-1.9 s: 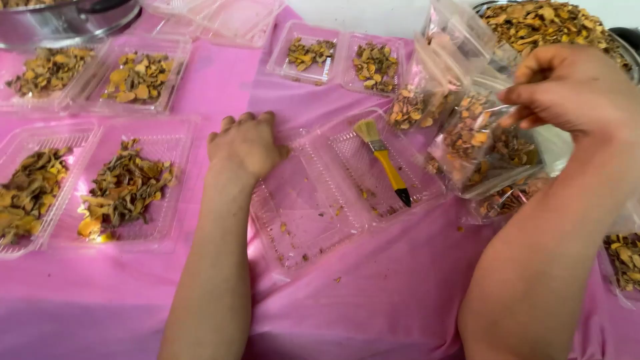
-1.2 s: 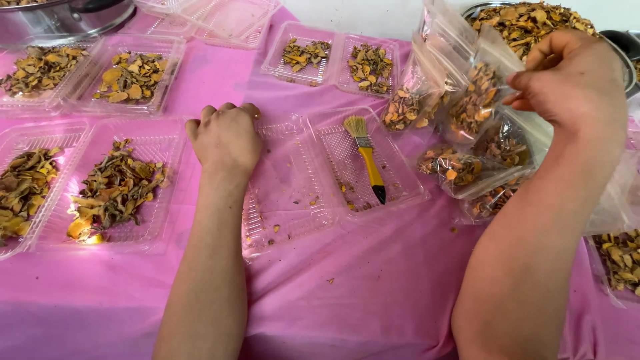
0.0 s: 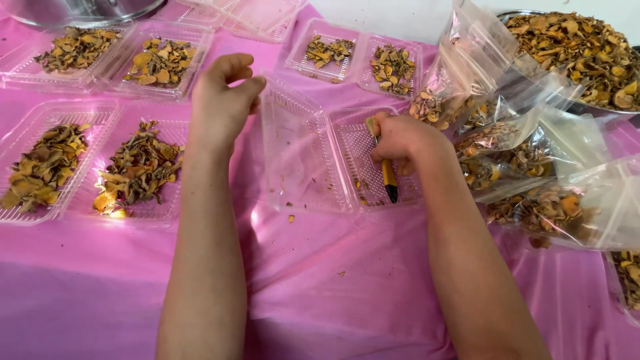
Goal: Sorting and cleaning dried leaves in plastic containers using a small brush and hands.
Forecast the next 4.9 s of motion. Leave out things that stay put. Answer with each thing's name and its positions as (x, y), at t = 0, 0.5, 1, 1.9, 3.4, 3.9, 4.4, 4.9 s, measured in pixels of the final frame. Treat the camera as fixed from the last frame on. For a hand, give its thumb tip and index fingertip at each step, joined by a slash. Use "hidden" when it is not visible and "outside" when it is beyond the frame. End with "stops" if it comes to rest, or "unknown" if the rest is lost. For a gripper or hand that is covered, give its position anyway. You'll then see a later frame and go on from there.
yellow-handled brush: (386, 163) (471, 124) (464, 118) (379, 134) (369, 132) (370, 132) (368, 129) (370, 127)
empty clear clamshell container: (332, 155) (398, 152) (386, 155) (317, 94) (258, 70) (223, 18) outside (239, 0)
left hand: (261, 81)/(252, 60) (365, 149)/(362, 119) (363, 164)/(332, 105) (338, 162)/(304, 77) (261, 95)/(214, 88) (215, 41)/(197, 37) outside (249, 15)/(240, 20)
right hand: (379, 163)/(375, 145) (454, 114)/(445, 97) (441, 110)/(438, 96) (366, 114)/(368, 116) (354, 120)/(357, 115) (356, 121)/(359, 115) (357, 120)/(353, 122) (357, 120)/(354, 121)

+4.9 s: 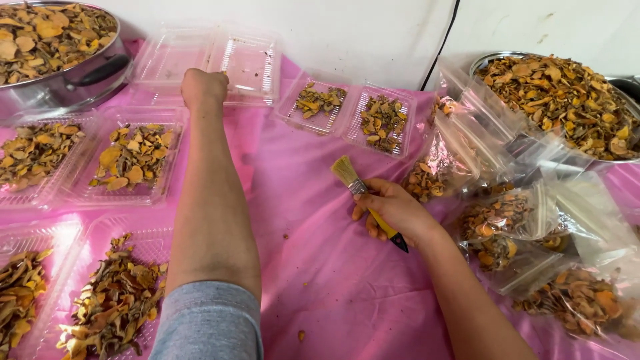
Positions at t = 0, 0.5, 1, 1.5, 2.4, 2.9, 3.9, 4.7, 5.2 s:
yellow-handled brush: (371, 205) (370, 205) (410, 208) (454, 158) (441, 62) (395, 104) (331, 222) (334, 245) (328, 246)
clear clamshell container with dried leaves: (350, 112) (350, 113) (344, 128) (333, 154) (347, 254) (351, 279) (362, 250) stops
small zip bag of dried leaves: (452, 105) (452, 105) (452, 105) (450, 115) (406, 116) (417, 145) (425, 153) stops
left hand: (222, 81)/(214, 86) (298, 119)/(288, 114) (339, 162)/(329, 154) (333, 193)/(322, 184) (334, 321)/(328, 315) (348, 321)/(351, 326) (271, 214)/(261, 212) (266, 204)/(259, 217) (272, 212)/(260, 214)
right hand: (356, 198)/(352, 198) (356, 200)/(352, 187) (401, 218)/(398, 202) (441, 205)/(452, 196) (451, 81)/(458, 71) (403, 125)/(411, 98) (353, 231)/(337, 215) (355, 248)/(331, 241) (337, 254)/(315, 249)

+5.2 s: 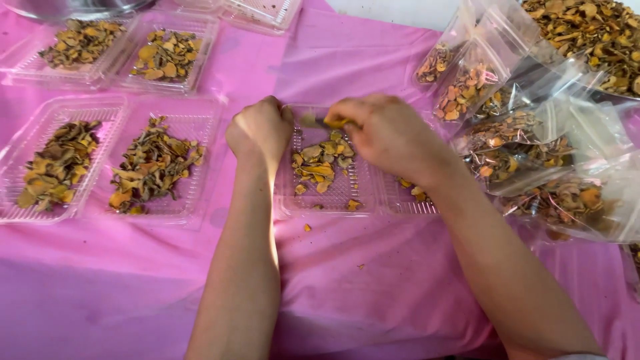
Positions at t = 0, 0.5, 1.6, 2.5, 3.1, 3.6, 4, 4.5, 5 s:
yellow-handled brush: (338, 121) (342, 135) (366, 121) (371, 82) (363, 113) (368, 115) (367, 110) (357, 107) (358, 118)
right hand: (345, 129)/(326, 123) (356, 129)/(331, 129) (385, 123)/(358, 109) (395, 61)/(394, 52) (359, 87)/(364, 92) (369, 70)/(377, 73) (367, 73)/(370, 84) (354, 85)/(356, 94) (362, 76)/(365, 85)

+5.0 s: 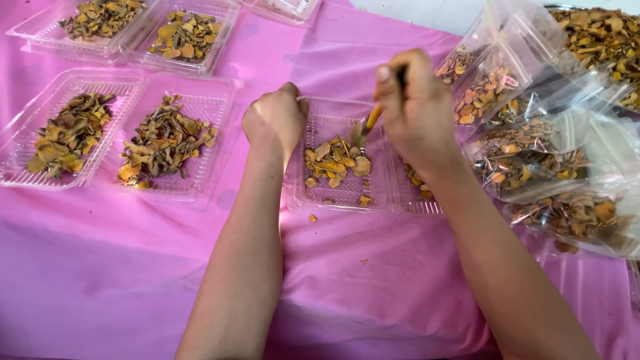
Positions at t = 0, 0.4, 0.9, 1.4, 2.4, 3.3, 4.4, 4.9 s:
yellow-handled brush: (375, 113) (382, 93) (373, 101) (355, 96) (346, 108) (353, 115) (366, 98) (373, 97)
right hand: (384, 70)/(385, 80) (402, 63)/(396, 67) (376, 87)/(369, 99) (371, 76)/(365, 77) (356, 88)/(355, 92) (361, 85)/(354, 100) (388, 60)/(383, 74) (373, 68)/(387, 68)

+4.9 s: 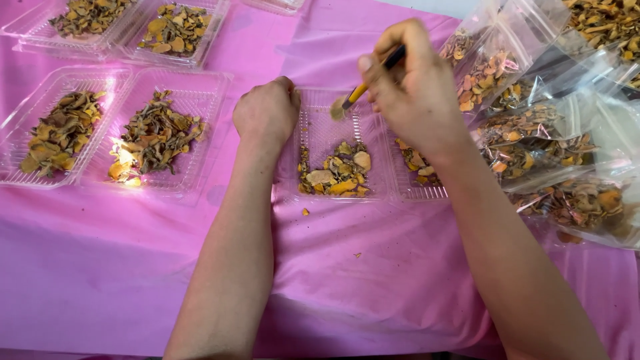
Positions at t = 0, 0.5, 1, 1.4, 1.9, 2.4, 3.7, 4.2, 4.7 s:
yellow-handled brush: (362, 87) (359, 96) (369, 119) (361, 99) (350, 89) (330, 99) (436, 70) (509, 72) (595, 74)
left hand: (291, 92)/(288, 96) (294, 92)/(290, 96) (292, 95)/(290, 100) (292, 95)/(292, 99) (293, 92)/(293, 98) (297, 92)/(294, 95) (313, 108)/(311, 109) (317, 181)/(324, 180) (314, 150)/(298, 160)
right hand: (359, 57)/(376, 56) (351, 73)/(360, 81) (365, 61)/(365, 62) (362, 56)/(368, 56) (358, 57)/(355, 63) (335, 76)/(333, 85) outside/(470, 17) unknown

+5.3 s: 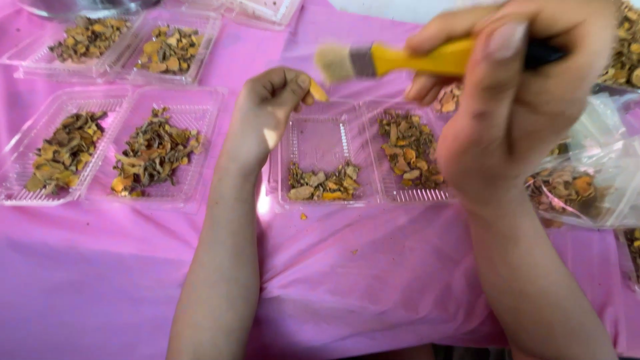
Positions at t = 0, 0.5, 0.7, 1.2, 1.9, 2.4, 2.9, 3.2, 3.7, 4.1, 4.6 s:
yellow-handled brush: (430, 59) (409, 60) (372, 64) (366, 82) (426, 127) (396, 162) (416, 136) (394, 147) (374, 154) (382, 154) (391, 143)
yellow dried leaf piece: (317, 91) (311, 93) (324, 85) (326, 96) (317, 126) stops
brownish dried leaf piece: hidden hidden hidden hidden (352, 174) (342, 129) (338, 124) (337, 130) (330, 110) (318, 94) hidden
left hand: (305, 83)/(316, 89) (307, 90)/(320, 75) (312, 91)/(322, 78) (316, 93)/(323, 84) (347, 175)/(345, 177) (330, 134)/(329, 134) (329, 125)/(335, 127) (325, 132)/(340, 140) (329, 119)/(340, 114) (316, 102)/(325, 90) (345, 189)/(338, 177)
right hand: (508, 25)/(499, 28) (485, 26)/(476, 30) (408, 62)/(397, 53) (403, 67)/(391, 65) (467, 109)/(455, 109) (437, 139)/(420, 142) (475, 133)/(461, 132) (429, 160)/(419, 146) (411, 168)/(399, 155) (417, 154)/(408, 143) (420, 150)/(411, 143)

